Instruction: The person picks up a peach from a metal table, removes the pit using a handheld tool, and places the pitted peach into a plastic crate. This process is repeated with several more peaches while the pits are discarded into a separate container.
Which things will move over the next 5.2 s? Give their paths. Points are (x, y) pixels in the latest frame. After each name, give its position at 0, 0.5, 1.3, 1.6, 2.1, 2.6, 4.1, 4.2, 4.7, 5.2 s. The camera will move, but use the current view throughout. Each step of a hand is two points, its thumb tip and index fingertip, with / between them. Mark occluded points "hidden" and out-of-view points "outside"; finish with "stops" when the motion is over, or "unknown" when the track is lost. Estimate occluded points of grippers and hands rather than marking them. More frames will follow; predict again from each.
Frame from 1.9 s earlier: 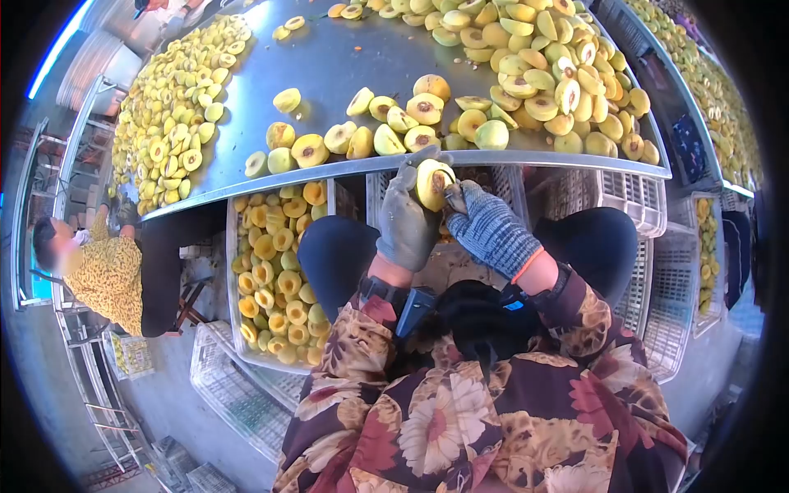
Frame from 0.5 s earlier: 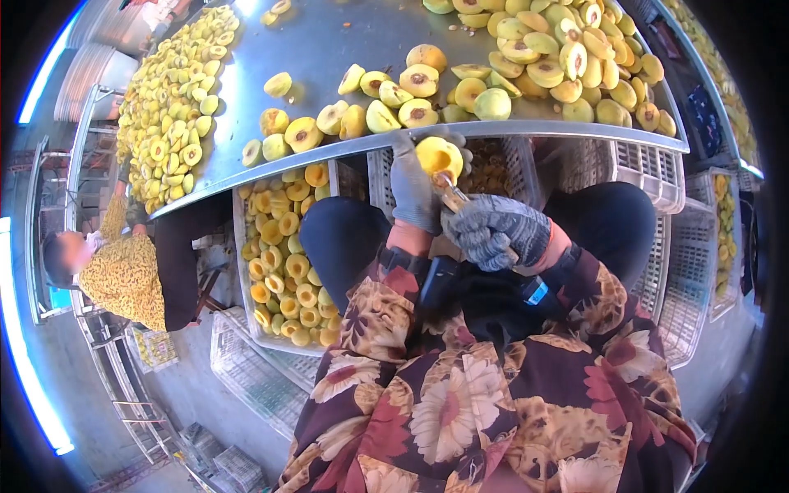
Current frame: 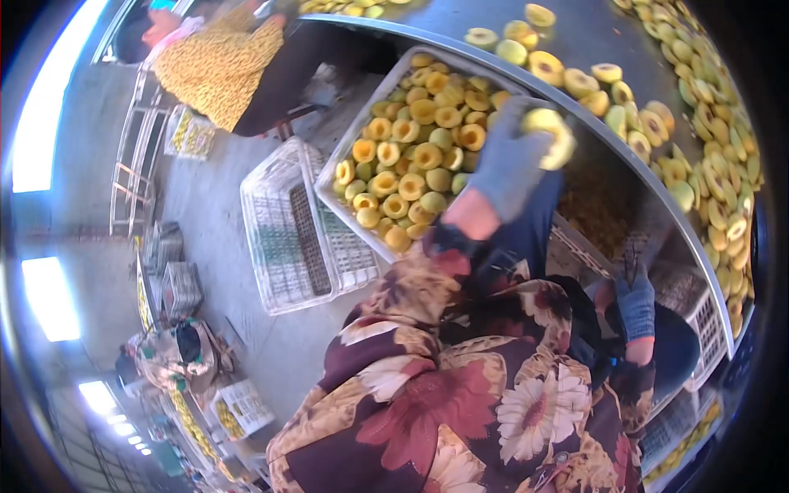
metal pitting tool: (631, 261) (611, 274) (612, 267) (607, 271) (610, 273) (613, 263) (673, 223) (667, 217) (656, 216) (652, 229)
yellow peach half: hidden hidden hidden hidden hidden hidden (684, 189) (680, 193) (672, 198) (659, 207)
left hand: (547, 141)/(547, 113) (367, 169)/(360, 158) (376, 141)/(356, 129) (457, 165)/(438, 135) (453, 162)/(436, 135) (587, 65)/(587, 31) (691, 192)/(697, 183) (689, 198)/(696, 186) (686, 205)/(681, 184) (660, 143)/(672, 202)
right hand: (624, 278)/(632, 260) (602, 285)/(612, 270) (601, 278)/(611, 269) (598, 282)/(610, 273) (600, 278)/(606, 270) (607, 278)/(616, 273) (667, 237)/(676, 228) (660, 230)/(672, 217) (648, 230)/(659, 214) (644, 245)/(639, 240)

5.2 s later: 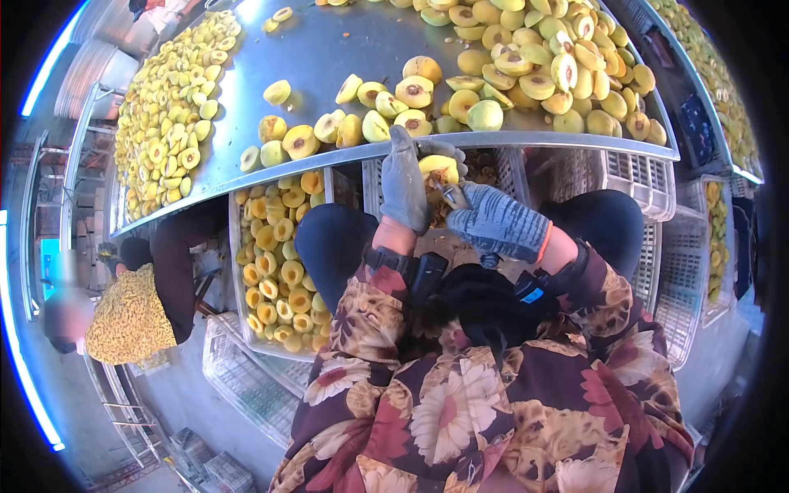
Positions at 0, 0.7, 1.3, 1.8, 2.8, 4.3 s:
metal pitting tool: (451, 195) (437, 204) (472, 216) (488, 222) (467, 252) (494, 153)
yellow peach half: (438, 174) (436, 180) (358, 177) (231, 253) hidden hidden
left hand: (389, 126)/(450, 153) (390, 125)/(449, 161) (366, 182)/(352, 158) (229, 250)/(221, 245) (276, 236)/(268, 223) (439, 80)/(469, 76)
right hand: (450, 219)/(451, 213) (460, 224)/(444, 231) (489, 208)/(488, 194) (486, 234)/(490, 222) (469, 246)/(475, 240) (493, 174)/(501, 150)

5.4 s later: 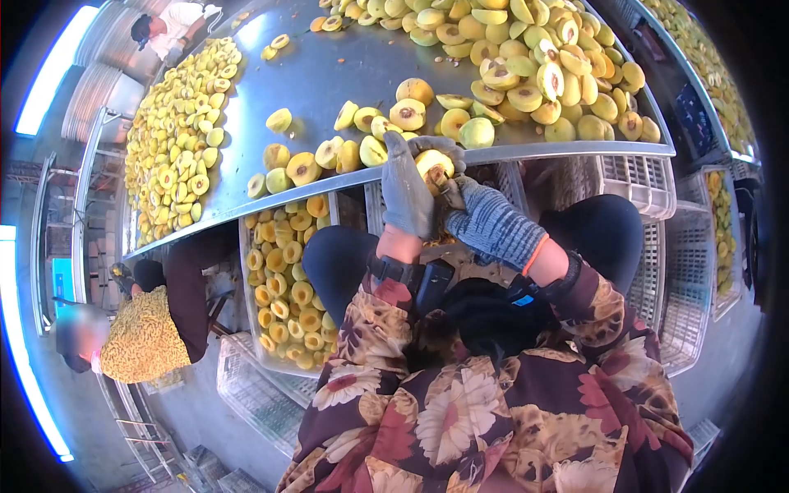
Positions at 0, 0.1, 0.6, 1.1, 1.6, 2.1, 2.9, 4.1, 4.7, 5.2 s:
metal pitting tool: (449, 191) (450, 195) (443, 206) (471, 228) (487, 240) (479, 244) (489, 245) (501, 238) (466, 162) (493, 179)
yellow peach half: (434, 169) (436, 173) (437, 178) (417, 174) (262, 250) hidden hidden hidden hidden hidden
orange-yellow peach half: (414, 92) (414, 92) (414, 92) (414, 92) (414, 92) (414, 92) (414, 92) (418, 70) (413, 149) (462, 189)
left hand: (386, 133)/(449, 149) (386, 131)/(454, 155) (385, 137)/(450, 155) (413, 169)/(404, 146) (261, 247)/(254, 240) (304, 231)/(291, 222) (280, 243)/(280, 247) (402, 52)/(422, 55) (376, 128)/(416, 123) (440, 172)/(460, 166)
right hand: (446, 212)/(455, 193) (447, 220)/(455, 201) (468, 257)/(455, 242) (492, 219)/(492, 201) (482, 253)/(486, 239) (475, 260)/(483, 248) (485, 261)/(494, 250) (494, 255)/(498, 244) (453, 183)/(468, 156) (471, 190)/(469, 185)

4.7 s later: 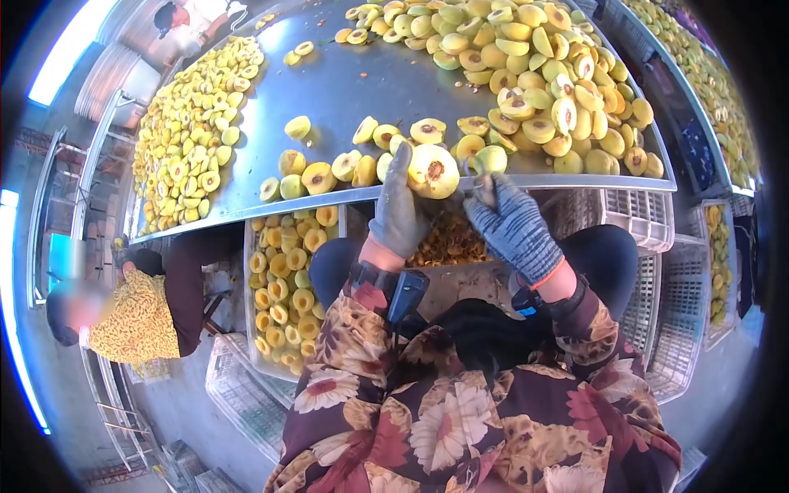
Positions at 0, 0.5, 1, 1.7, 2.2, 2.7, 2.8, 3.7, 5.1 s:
metal pitting tool: (481, 189) (505, 207) (466, 233) (460, 254) (445, 266) (442, 264) (440, 262) (443, 272) (465, 264)
orange-yellow peach half: (433, 171) (474, 213) (448, 225) (443, 240) (422, 246) (425, 248) (425, 245) (439, 247) (442, 246)
left hand: (401, 148)/(438, 148) (456, 195)/(474, 191) (429, 198)/(458, 200) (414, 194)/(450, 217) (409, 226)/(427, 225) (389, 221)/(425, 225) (392, 221)/(426, 223) (424, 215)/(441, 227) (418, 219)/(444, 231)
right hand: (467, 207)/(483, 183) (484, 215)/(481, 210) (467, 255)/(475, 223) (458, 274)/(455, 269) (441, 282)/(437, 277) (435, 282)/(440, 278) (434, 283)/(439, 282) (442, 294)/(446, 294) (465, 277)/(462, 267)

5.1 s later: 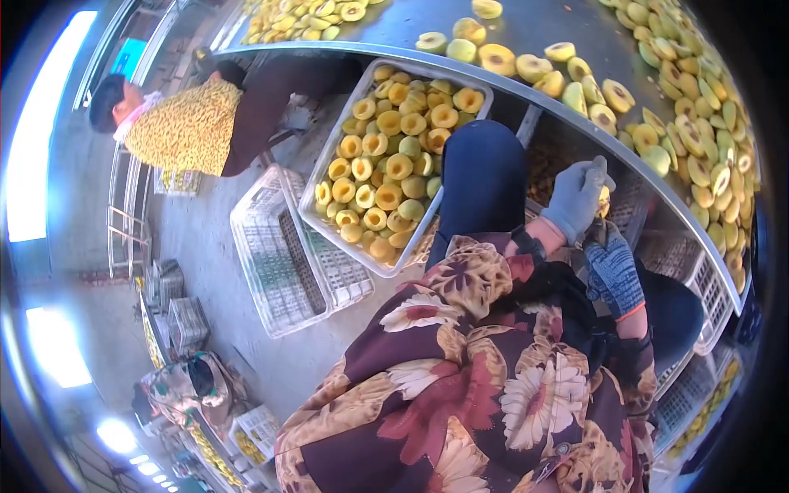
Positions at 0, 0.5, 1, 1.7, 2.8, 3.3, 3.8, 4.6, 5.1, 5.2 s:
metal pitting tool: (599, 230) (584, 218) hidden hidden (615, 231) (621, 241) (612, 234) (620, 202) (592, 158) (600, 172)
orange-yellow peach half: (600, 200) (590, 191) (591, 195) (497, 176) hidden hidden hidden hidden hidden hidden
left hand: (598, 160)/(609, 188) (588, 149)/(597, 179) (594, 200)/(598, 186) (492, 165)/(497, 150) (417, 80)/(415, 69) (400, 73)/(401, 68) (417, 80)/(415, 75) (354, 245)/(354, 245) (350, 234)/(343, 230) (353, 197)/(333, 191)
right hand: (594, 241)/(593, 231) (580, 234)/(588, 223) (613, 209)/(620, 192) (620, 196)/(631, 181) (602, 238)/(610, 229) (605, 246)/(613, 239) (598, 242)/(607, 232) (607, 215)/(630, 190) (596, 184)/(597, 170) (602, 197)/(613, 187)

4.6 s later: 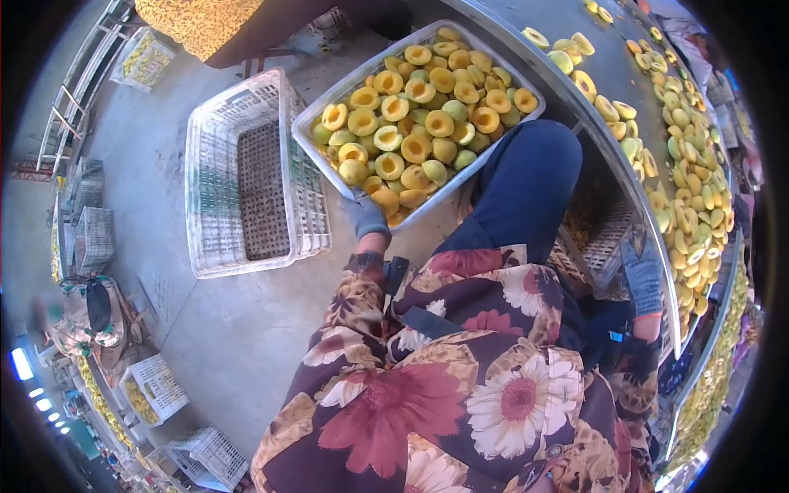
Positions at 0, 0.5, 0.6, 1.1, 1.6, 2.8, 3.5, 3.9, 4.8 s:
metal pitting tool: (637, 237) (639, 197) (638, 209) (635, 291) (634, 294) (670, 302) (672, 268) (657, 249) (661, 253)
left hand: (356, 186)/(348, 187) (360, 171)/(347, 165) (417, 126)/(390, 110) (659, 148)/(661, 136) (656, 168)/(661, 162) (695, 258)/(698, 230) (668, 253)/(685, 241) (681, 241)/(676, 233) (682, 209)/(674, 238)
right hand: (627, 242)/(645, 231) (638, 216)/(640, 207) (636, 227)/(642, 223) (631, 294)/(636, 291) (629, 299)/(633, 296) (669, 302)/(670, 299) (668, 264)/(670, 266) (652, 254)/(655, 252) (655, 265)/(651, 258)

